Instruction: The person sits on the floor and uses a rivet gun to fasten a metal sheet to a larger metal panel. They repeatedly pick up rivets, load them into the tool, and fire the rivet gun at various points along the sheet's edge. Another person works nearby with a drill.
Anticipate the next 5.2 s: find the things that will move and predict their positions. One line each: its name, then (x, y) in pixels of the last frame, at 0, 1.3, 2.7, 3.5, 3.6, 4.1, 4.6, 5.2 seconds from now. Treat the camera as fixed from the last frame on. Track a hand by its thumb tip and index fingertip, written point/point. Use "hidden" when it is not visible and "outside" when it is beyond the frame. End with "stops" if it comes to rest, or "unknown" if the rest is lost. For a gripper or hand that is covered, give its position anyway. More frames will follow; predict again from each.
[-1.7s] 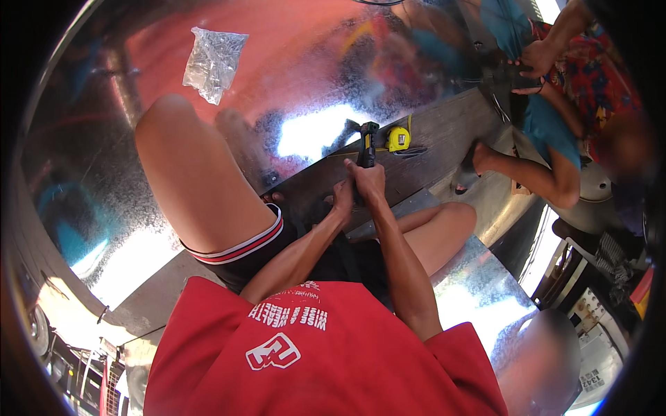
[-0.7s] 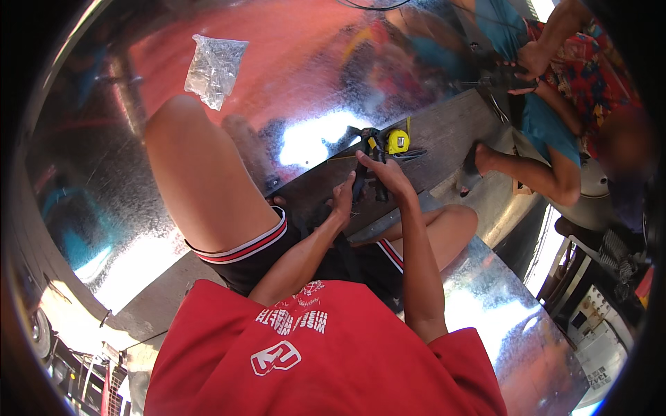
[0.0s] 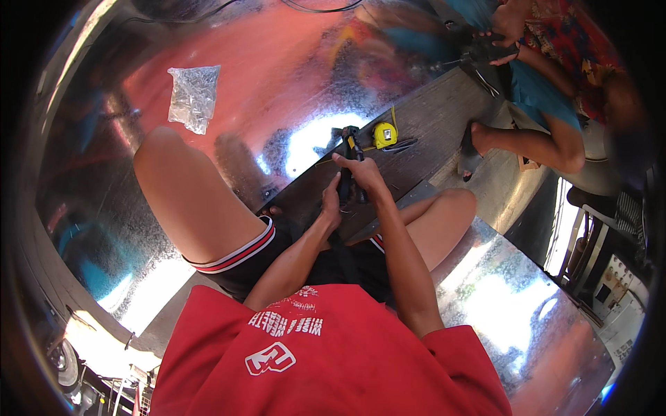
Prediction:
left hand: (337, 174)/(351, 178) (334, 179)/(347, 179) (337, 176)/(351, 175) (339, 170)/(352, 173) (341, 173)/(352, 174) (325, 176)/(349, 174) (326, 170)/(352, 179) (319, 173)/(347, 181)
right hand: (337, 158)/(346, 172) (329, 169)/(339, 177) (336, 156)/(350, 169) (344, 146)/(356, 164) (337, 154)/(350, 169) (335, 165)/(344, 177) (346, 149)/(351, 166) (331, 173)/(344, 176)

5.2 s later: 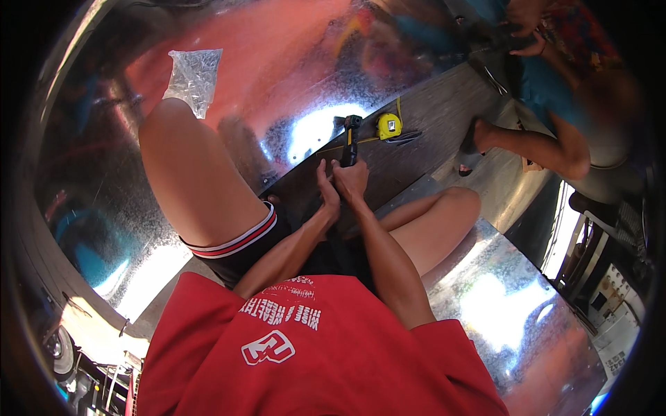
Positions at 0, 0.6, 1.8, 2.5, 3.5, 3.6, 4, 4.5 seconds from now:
green and black hand rivet gun: (350, 151) (350, 146) (349, 153) (413, 140) (393, 148) (393, 149) (428, 131) (388, 161)
left hand: (319, 162)/(348, 171) (320, 156)/(352, 167) (320, 161)/(352, 166) (375, 153)/(373, 157) (367, 174)/(370, 182) (367, 177)/(371, 180) (386, 174)/(404, 158) (355, 168)/(383, 162)
right hand: (331, 162)/(344, 166) (333, 155)/(342, 170) (334, 160)/(343, 172) (409, 159)/(393, 149) (374, 163)/(373, 154) (372, 166)/(374, 157) (450, 173)/(411, 133) (361, 178)/(376, 158)

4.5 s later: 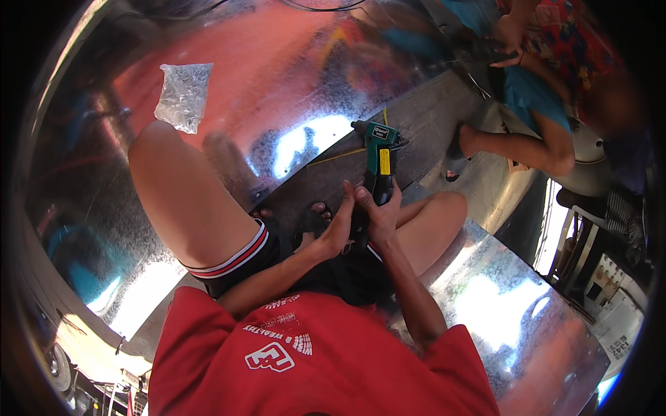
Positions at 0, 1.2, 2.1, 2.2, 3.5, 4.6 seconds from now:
green and black hand rivet gun: (379, 172) (430, 165) (362, 171) (359, 173) (325, 177) (434, 204)
left hand: (348, 180)/(374, 173) (349, 183)/(398, 189) (245, 128)/(247, 143) (221, 121)/(219, 129) (298, 113)/(309, 118) (403, 125)/(401, 112)
right hand: (354, 190)/(367, 169) (414, 237)/(402, 167) (357, 248)/(346, 176) (358, 250)/(348, 179) (319, 245)/(317, 182) (373, 259)/(377, 222)

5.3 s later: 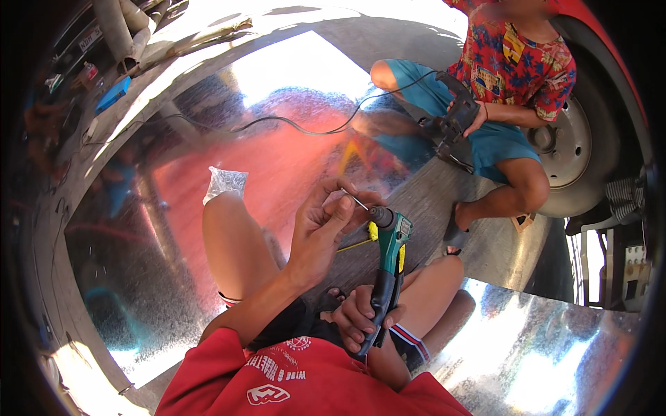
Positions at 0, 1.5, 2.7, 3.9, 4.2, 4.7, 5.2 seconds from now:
green and black hand rivet gun: (389, 268) (351, 315) (368, 242) (377, 229) (377, 226) (379, 222) (375, 231)
small silver blind rivet: (356, 201) (386, 257) hidden hidden hidden hidden hidden
left hand: (344, 196)/(353, 189) (378, 257)/(401, 258) (353, 231)/(345, 225) (367, 240)/(374, 258) (365, 239)/(374, 257) (316, 215)/(303, 221) (361, 243)/(375, 259)
right hand: (394, 324)/(373, 316) (334, 357)/(305, 335) (372, 252)/(372, 239) (374, 223)/(377, 223) (375, 217)/(375, 219) (378, 212)/(378, 216) (372, 227)/(376, 234)

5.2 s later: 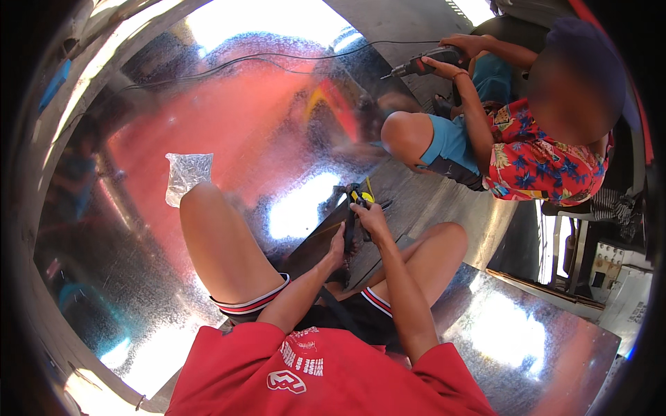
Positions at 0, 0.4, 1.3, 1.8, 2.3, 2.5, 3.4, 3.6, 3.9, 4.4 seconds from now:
left hand: (341, 220)/(356, 236) (343, 224)/(356, 233) (351, 225)/(363, 242) (353, 224)/(368, 238) (353, 226)/(365, 238) (349, 227)/(365, 236) (352, 226)/(364, 237) (352, 228)/(363, 236) (346, 227)/(358, 234) (342, 227)/(351, 230)
right hand: (354, 205)/(358, 213) (344, 215)/(347, 224) (353, 217)/(359, 227) (356, 210)/(363, 220) (355, 211)/(363, 224) (345, 219)/(357, 228) (357, 211)/(359, 221) (345, 217)/(355, 225) (349, 211)/(356, 222) (343, 209)/(352, 216)

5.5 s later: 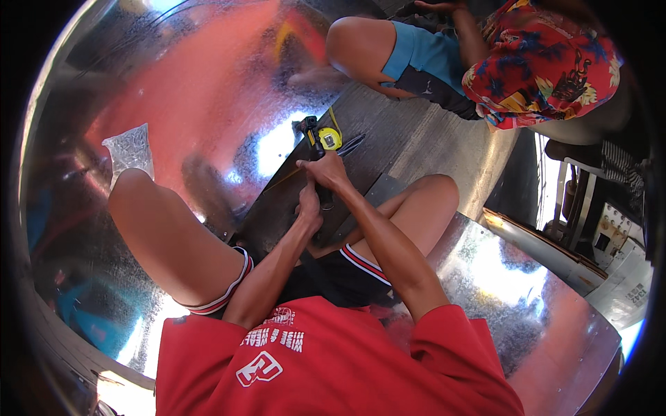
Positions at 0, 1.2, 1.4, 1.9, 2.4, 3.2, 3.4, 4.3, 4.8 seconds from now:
green and black hand rivet gun: (317, 153) (315, 155) (328, 150) (296, 151) (301, 159) (288, 166) (302, 182) (319, 201) (335, 189)
small silver blind rivet: hidden hidden hidden hidden hidden (177, 133) (225, 134) (290, 213) (286, 211)
left hand: (304, 174)/(319, 178) (305, 176)/(320, 181) (317, 168)/(333, 180) (266, 160)/(261, 172) (144, 180)/(142, 174) (177, 139)/(178, 125) (222, 136)/(223, 124) (295, 222)/(300, 203) (291, 224)/(293, 203)
right hand: (298, 163)/(314, 167) (303, 162)/(317, 168) (324, 151)/(323, 160) (294, 157)/(285, 160) (298, 168)/(285, 170) (319, 202)/(269, 188) (356, 209)/(289, 217) (284, 248)/(295, 207) (301, 258)/(301, 206)

